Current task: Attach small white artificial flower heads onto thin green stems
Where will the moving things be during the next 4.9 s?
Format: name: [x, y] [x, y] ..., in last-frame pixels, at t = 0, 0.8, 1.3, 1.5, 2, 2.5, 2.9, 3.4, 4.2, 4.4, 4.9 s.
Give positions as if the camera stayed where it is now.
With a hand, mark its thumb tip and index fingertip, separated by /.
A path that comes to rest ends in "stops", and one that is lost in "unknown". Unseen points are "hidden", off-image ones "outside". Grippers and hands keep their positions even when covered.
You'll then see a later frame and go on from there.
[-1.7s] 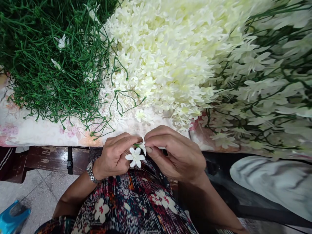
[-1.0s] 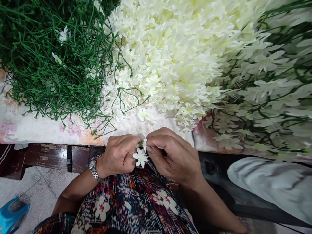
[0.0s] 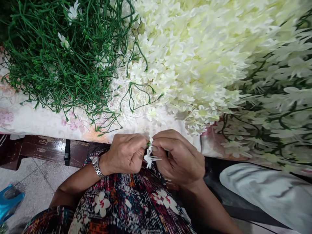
green stem with white flowers: [150, 152] [153, 158] [154, 154] [149, 154] [148, 149] [148, 148] [153, 148] [155, 143] [149, 138] [147, 138] [146, 136]
left hand: [145, 148]/[140, 156] [149, 146]/[151, 150] [149, 145]/[154, 149] [148, 143]/[152, 147] [144, 139]/[148, 143] [144, 140]/[147, 145] [150, 144]/[148, 151] [150, 145]/[154, 149] [143, 141]/[150, 143] [143, 140]/[148, 144] [141, 139]/[147, 143]
right hand: [153, 147]/[153, 147] [161, 149]/[163, 150] [162, 147]/[161, 148] [159, 144]/[157, 146] [156, 140]/[153, 142] [154, 140]/[151, 142] [159, 145]/[156, 145] [163, 150]/[161, 148] [158, 143]/[156, 143] [154, 142]/[152, 142] [153, 141]/[151, 141]

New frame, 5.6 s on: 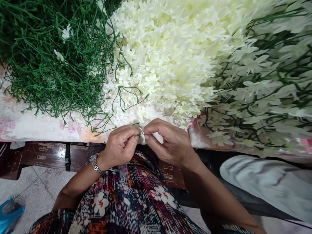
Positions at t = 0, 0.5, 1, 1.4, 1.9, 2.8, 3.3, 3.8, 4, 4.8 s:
green stem with white flowers: [140, 133] [139, 130] [262, 93] hidden hidden hidden hidden hidden hidden hidden
thin green branched stem: [129, 95] [129, 95] [129, 95] [129, 95] [129, 95] [123, 94] [132, 119] [134, 126] [134, 128] [136, 132]
left hand: [136, 137]/[140, 141] [135, 135]/[139, 137] [128, 136]/[135, 119] [118, 135]/[127, 126] [113, 128]/[120, 121] [113, 116]/[116, 108] [133, 122]/[138, 113] [130, 129]/[137, 126] [130, 130]/[136, 128] [133, 134]/[135, 137]

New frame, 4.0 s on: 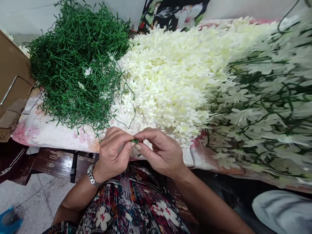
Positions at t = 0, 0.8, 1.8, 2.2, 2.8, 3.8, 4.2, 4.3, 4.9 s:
thin green branched stem: [135, 141] [137, 145] [135, 146] [134, 151] [138, 166] [135, 154] [134, 154] [135, 155] [135, 167]
left hand: [132, 143]/[136, 141] [134, 146]/[136, 149] [129, 148]/[133, 148] [130, 153]/[132, 156] [137, 166]/[138, 172] [132, 157]/[136, 156] [130, 155]/[132, 158] [131, 157]/[133, 160] [134, 168]/[134, 174]
right hand: [137, 145]/[135, 138] [143, 148]/[140, 147] [142, 150]/[136, 148] [140, 155]/[140, 158] [140, 168]/[141, 174] [141, 158]/[136, 155] [136, 167]/[133, 155] [137, 165]/[135, 156] [137, 173]/[144, 174]

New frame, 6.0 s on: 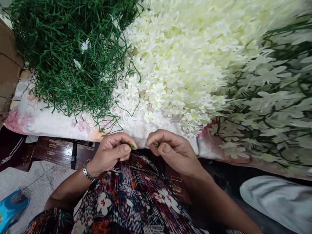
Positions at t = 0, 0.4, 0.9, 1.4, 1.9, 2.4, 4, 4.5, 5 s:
thin green branched stem: [133, 148] [135, 143] [138, 151] [137, 149] [146, 157] [190, 170] [157, 164] [153, 161] [141, 147]
left hand: [131, 148]/[135, 148] [135, 146]/[138, 147] [135, 150]/[137, 154] [137, 150]/[136, 155] [131, 156]/[133, 161] unknown
right hand: [156, 149]/[146, 147] [140, 147]/[138, 142] [143, 151]/[142, 153] [143, 152]/[140, 144] [143, 159]/[144, 163] [168, 170]/[168, 176] [147, 161]/[146, 166] [147, 155]/[147, 159] [146, 144]/[146, 119]

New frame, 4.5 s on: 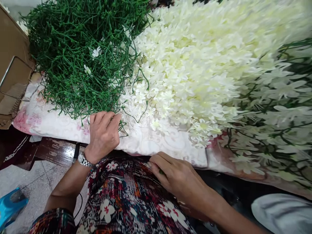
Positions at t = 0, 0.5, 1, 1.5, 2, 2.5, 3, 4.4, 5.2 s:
thin green branched stem: [160, 170] [149, 155] [153, 147] [150, 154] [140, 138] [143, 141] [123, 143] [140, 154] [137, 155]
small white flower head: hidden hidden hidden hidden [171, 128] [168, 143] [135, 144] [146, 141] [150, 152]
left hand: [114, 124]/[121, 116] [157, 159]/[157, 157] [143, 152]/[144, 158] [150, 158]/[151, 161] [142, 140]/[138, 142] [158, 143]/[155, 143] [131, 143]/[130, 146] [140, 148]/[147, 145] [149, 149]/[147, 148]
right hand: [154, 164]/[154, 168] [154, 152]/[156, 127] [165, 156]/[161, 138] [158, 159]/[152, 157] [173, 133]/[173, 135] [170, 153]/[167, 148] [157, 135]/[154, 134] [152, 143]/[150, 144] [154, 152]/[153, 145]

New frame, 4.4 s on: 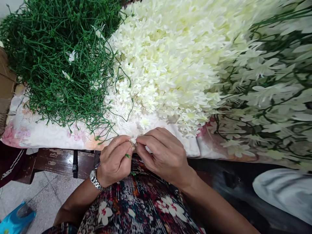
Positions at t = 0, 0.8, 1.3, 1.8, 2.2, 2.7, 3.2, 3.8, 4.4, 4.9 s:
thin green branched stem: [129, 155] [126, 157] [130, 155] [134, 157] [135, 156] stops
small white flower head: [133, 141] [138, 152] [146, 157] [142, 158] stops
left hand: [128, 149]/[134, 145] [136, 149]/[135, 149] [132, 152]/[137, 149] [135, 153]/[137, 155] [134, 154]/[140, 156] [137, 156]/[140, 158] [135, 155]/[138, 157] [134, 155]/[139, 156] [137, 154]/[139, 158] [137, 153]/[140, 157]
right hand: [139, 143]/[137, 144] [143, 151]/[139, 145] [151, 154]/[148, 154] [147, 156]/[142, 154] [144, 155]/[142, 155] [143, 157]/[143, 157] [145, 158]/[141, 155] [144, 159]/[143, 159] [145, 157]/[141, 156] [146, 156]/[141, 154]

